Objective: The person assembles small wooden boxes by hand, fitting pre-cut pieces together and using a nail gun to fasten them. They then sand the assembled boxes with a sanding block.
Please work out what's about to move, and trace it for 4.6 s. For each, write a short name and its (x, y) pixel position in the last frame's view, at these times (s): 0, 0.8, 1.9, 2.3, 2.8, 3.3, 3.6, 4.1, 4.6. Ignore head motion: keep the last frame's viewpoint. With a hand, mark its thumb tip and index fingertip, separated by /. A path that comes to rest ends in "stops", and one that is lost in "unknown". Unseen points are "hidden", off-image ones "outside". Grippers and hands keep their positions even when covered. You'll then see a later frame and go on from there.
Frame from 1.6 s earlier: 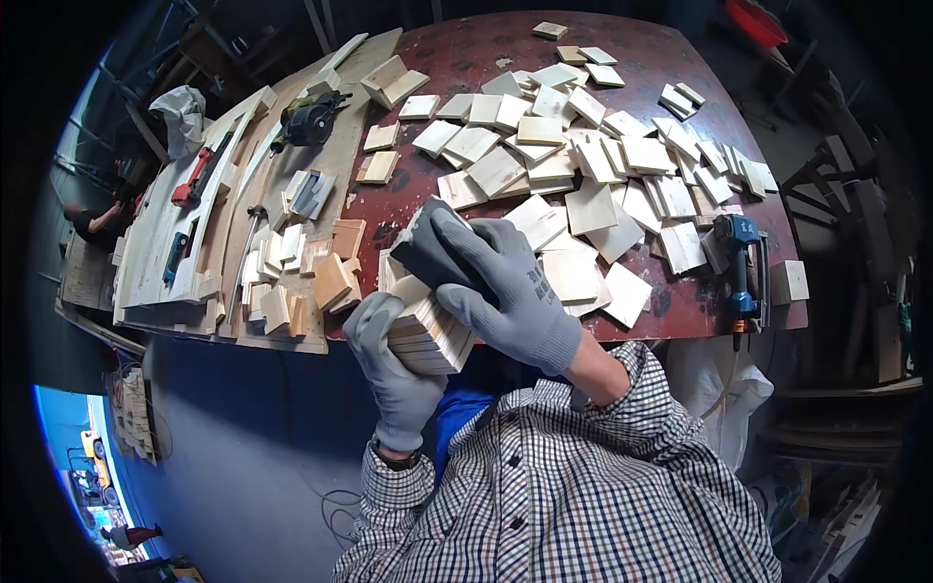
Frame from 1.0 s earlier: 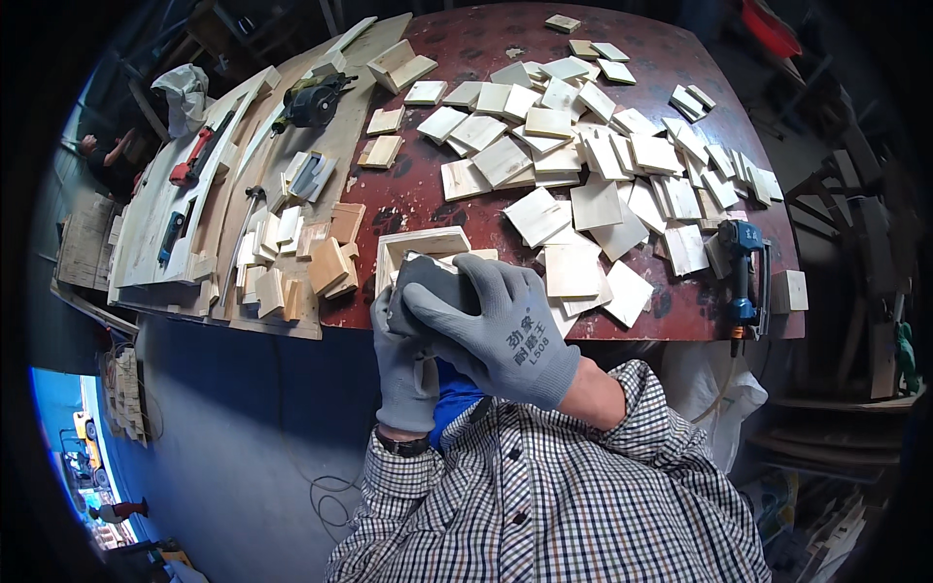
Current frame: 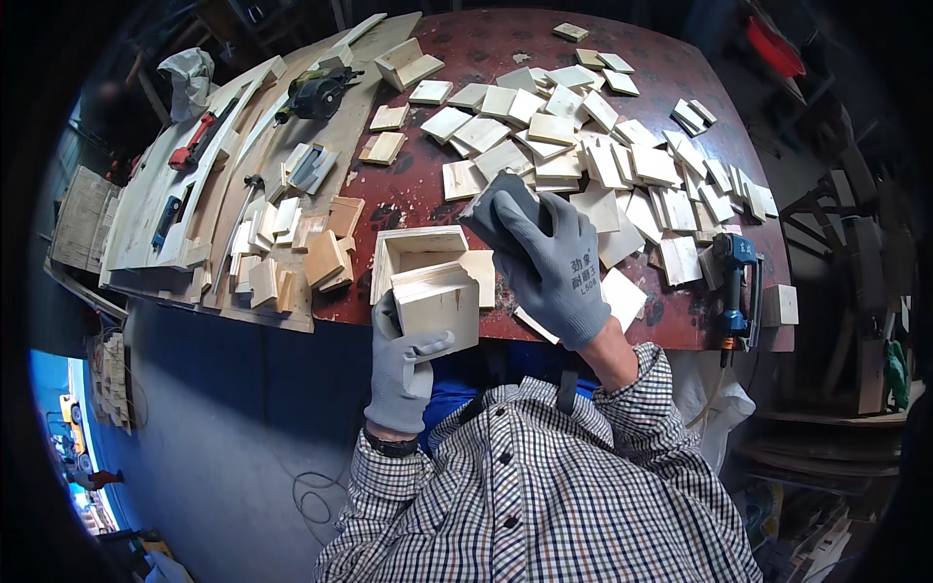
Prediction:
stack of square wooden boards: (436, 306) (429, 307) (419, 307) (422, 304) (408, 303) (414, 305) (391, 297) (389, 282) (390, 288)
dark sanding block: (503, 216) (449, 258) (498, 327) (456, 273) (510, 231) (496, 231) (486, 317) (476, 309) (485, 300)
left hand: (446, 333)/(409, 283) (448, 320)/(417, 278) (436, 329)/(403, 299) (435, 333)/(444, 333) (424, 331)/(427, 337) (439, 329)/(408, 326) (419, 321)/(374, 306) (414, 312)/(352, 284) (408, 319)/(347, 283)
right hand: (493, 266)/(486, 209) (463, 314)/(436, 264) (507, 353)/(496, 281) (479, 328)/(465, 247) (504, 274)/(511, 209) (492, 301)/(505, 212) (492, 349)/(488, 279) (484, 356)/(481, 276) (492, 332)/(489, 259)

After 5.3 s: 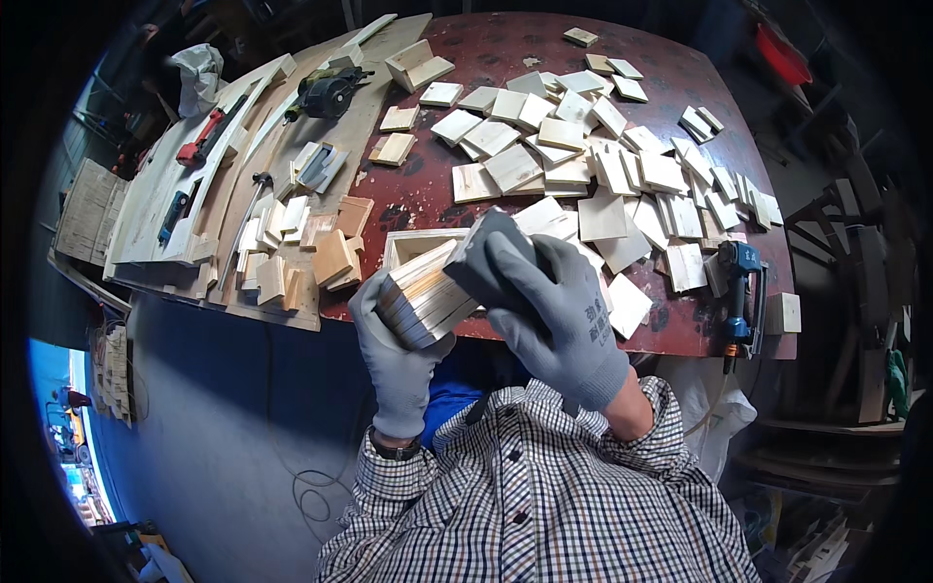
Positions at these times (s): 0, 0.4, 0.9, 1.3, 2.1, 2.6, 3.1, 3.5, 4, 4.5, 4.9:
stack of square wooden boards: (427, 294) (418, 295) (446, 328) (465, 305) (439, 305) (426, 288) (443, 319) (461, 320) (500, 324) (476, 318) (483, 312)
dark sanding block: (493, 262) (471, 288) (466, 289) (521, 268) (514, 307) (457, 299) (467, 299) (492, 271) (531, 286) (524, 300) (542, 285)
left hand: (457, 332)/(384, 276) (460, 328)/(394, 268) (464, 339)/(436, 288) (469, 334)/(430, 282) (467, 330)/(372, 259) (476, 323)/(405, 250) (479, 336)/(412, 265) (482, 345)/(422, 271) (497, 361)/(487, 310) (493, 357)/(403, 288) (492, 349)/(444, 282)
right hand: (495, 321)/(498, 249) (482, 335)/(479, 271) (481, 328)/(464, 285) (520, 295)/(548, 234) (525, 303)/(516, 276) (471, 354)/(460, 288) (482, 340)/(475, 275) (483, 322)/(485, 261) (533, 309)/(525, 266) (507, 343)/(529, 289) (548, 309)/(553, 256)

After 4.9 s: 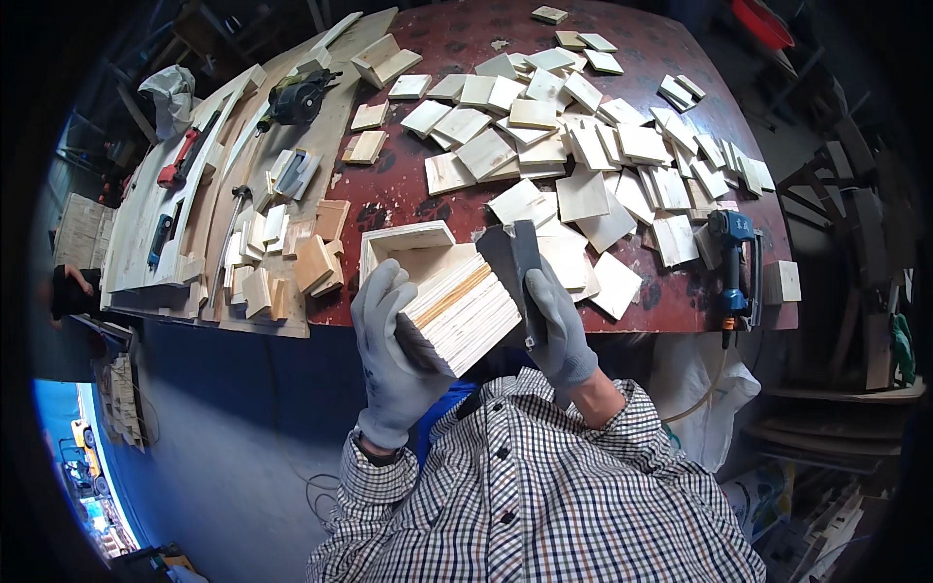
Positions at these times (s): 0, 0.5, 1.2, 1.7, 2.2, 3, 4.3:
stack of square wooden boards: (455, 309) (376, 282) (389, 269) (425, 295) (444, 303) (415, 292) (418, 289)
dark sanding block: (515, 274) (471, 306) (435, 279) (472, 247) (493, 251) (517, 228) (555, 225)
left hand: (470, 345)/(408, 283) (419, 310)/(378, 300) (443, 308)/(381, 271) (443, 308)/(401, 269) (473, 346)/(400, 286) (387, 331)/(411, 269) (406, 308)/(426, 281)
right hand: (522, 300)/(524, 242) (485, 350)/(495, 279) (439, 351)/(442, 269) (460, 307)/(473, 231) (505, 283)/(500, 223) (520, 271)/(528, 197) (547, 244)/(574, 191)

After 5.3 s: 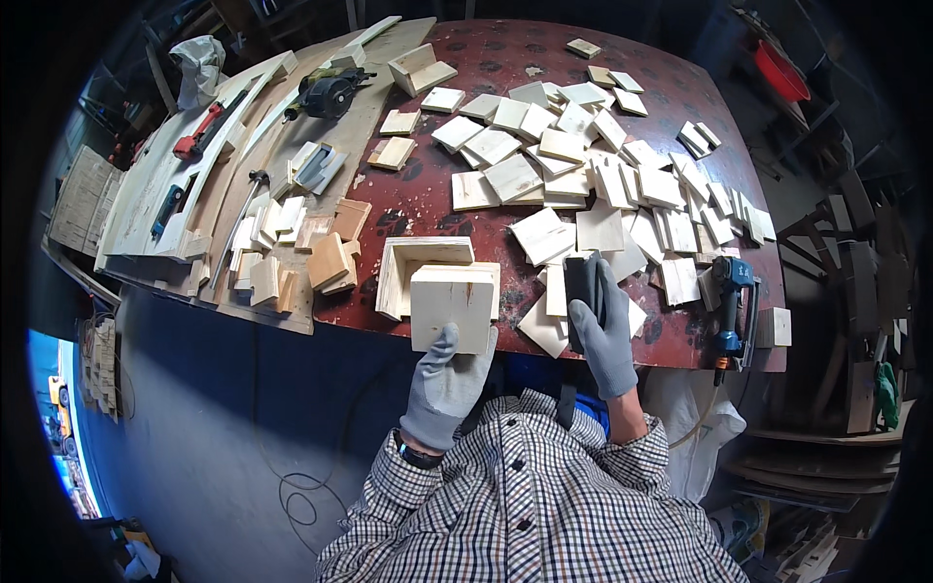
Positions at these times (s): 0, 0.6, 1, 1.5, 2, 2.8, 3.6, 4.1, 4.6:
stack of square wooden boards: (452, 308) (468, 310) (471, 309) (483, 314) (497, 332) (490, 338) (471, 339) (452, 337) (464, 300)
dark sanding block: (585, 290) (590, 294) (589, 295) (648, 297) (681, 312) (688, 310) (686, 312) (682, 306) (527, 302)
left hand: (440, 330)/(449, 306) (457, 339)/(461, 311) (465, 341)/(471, 317) (476, 343)/(477, 323) (487, 351)/(468, 298) (478, 366)/(476, 336) (422, 367)/(459, 312) (408, 359)/(446, 296) (434, 322)/(480, 293)
right hand: (575, 306)/(604, 264) (580, 306)/(605, 269) (581, 306)/(606, 270) (642, 299)/(663, 273) (666, 326)/(696, 300) (673, 322)/(704, 302) (669, 324)/(706, 305) (665, 317)/(703, 299) (520, 365)/(566, 294)

